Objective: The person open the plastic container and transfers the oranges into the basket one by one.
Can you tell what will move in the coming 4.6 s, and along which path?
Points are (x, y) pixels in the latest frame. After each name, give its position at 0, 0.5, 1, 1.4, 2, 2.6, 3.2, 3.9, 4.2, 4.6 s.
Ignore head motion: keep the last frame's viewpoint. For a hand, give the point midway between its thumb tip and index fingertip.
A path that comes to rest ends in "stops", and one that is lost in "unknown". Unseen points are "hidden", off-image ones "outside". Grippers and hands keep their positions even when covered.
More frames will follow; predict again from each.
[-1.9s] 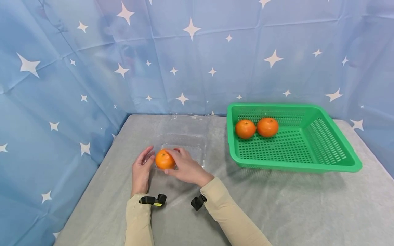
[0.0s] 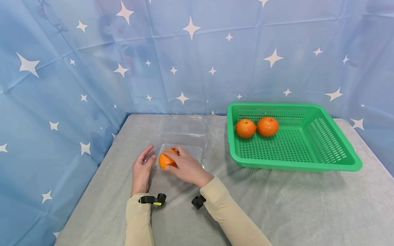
right hand: (169, 161) (170, 160) (172, 159) (172, 159) (175, 158) (172, 158) (173, 158) (175, 158) stops

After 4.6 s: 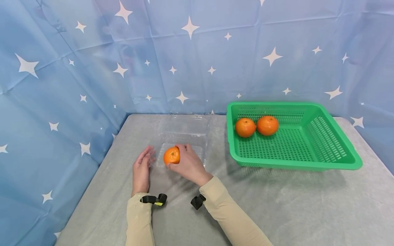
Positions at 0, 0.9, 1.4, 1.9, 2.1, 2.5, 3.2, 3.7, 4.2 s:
orange: (173, 157) (173, 153) (172, 153) (174, 151) (175, 149) (177, 146) (180, 143) (184, 141) (186, 139)
right hand: (176, 156) (176, 151) (174, 150) (176, 148) (177, 147) (178, 144) (182, 140) (185, 138) (188, 137)

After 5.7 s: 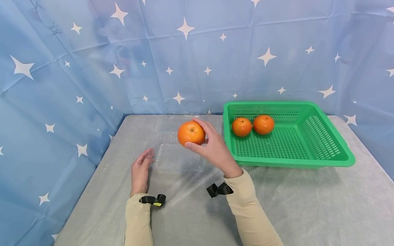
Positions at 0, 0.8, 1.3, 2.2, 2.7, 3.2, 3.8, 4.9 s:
orange: (191, 135) (191, 137) (191, 137) (198, 134) (205, 132) (211, 131) (216, 130) (224, 126)
right hand: (193, 132) (196, 133) (195, 132) (202, 130) (209, 128) (216, 127) (220, 127) (228, 123)

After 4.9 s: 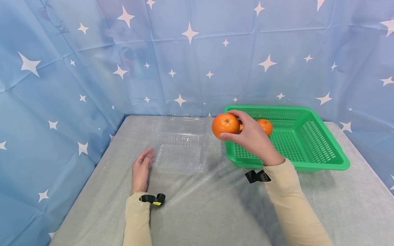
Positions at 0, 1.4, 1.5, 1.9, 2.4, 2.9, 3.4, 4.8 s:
orange: (225, 127) (245, 128) (246, 129) (251, 131) (259, 129) (263, 128) (269, 128) (282, 131)
right hand: (229, 124) (246, 128) (248, 128) (253, 130) (260, 128) (265, 127) (270, 127) (284, 128)

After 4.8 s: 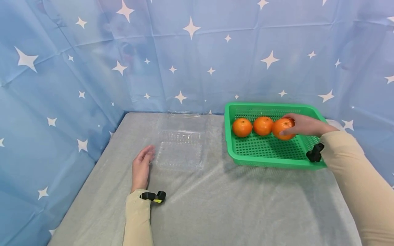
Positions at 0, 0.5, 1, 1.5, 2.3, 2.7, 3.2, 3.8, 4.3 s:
right hand: (286, 126) (290, 125) (288, 127) (289, 131) (291, 131) (292, 130) stops

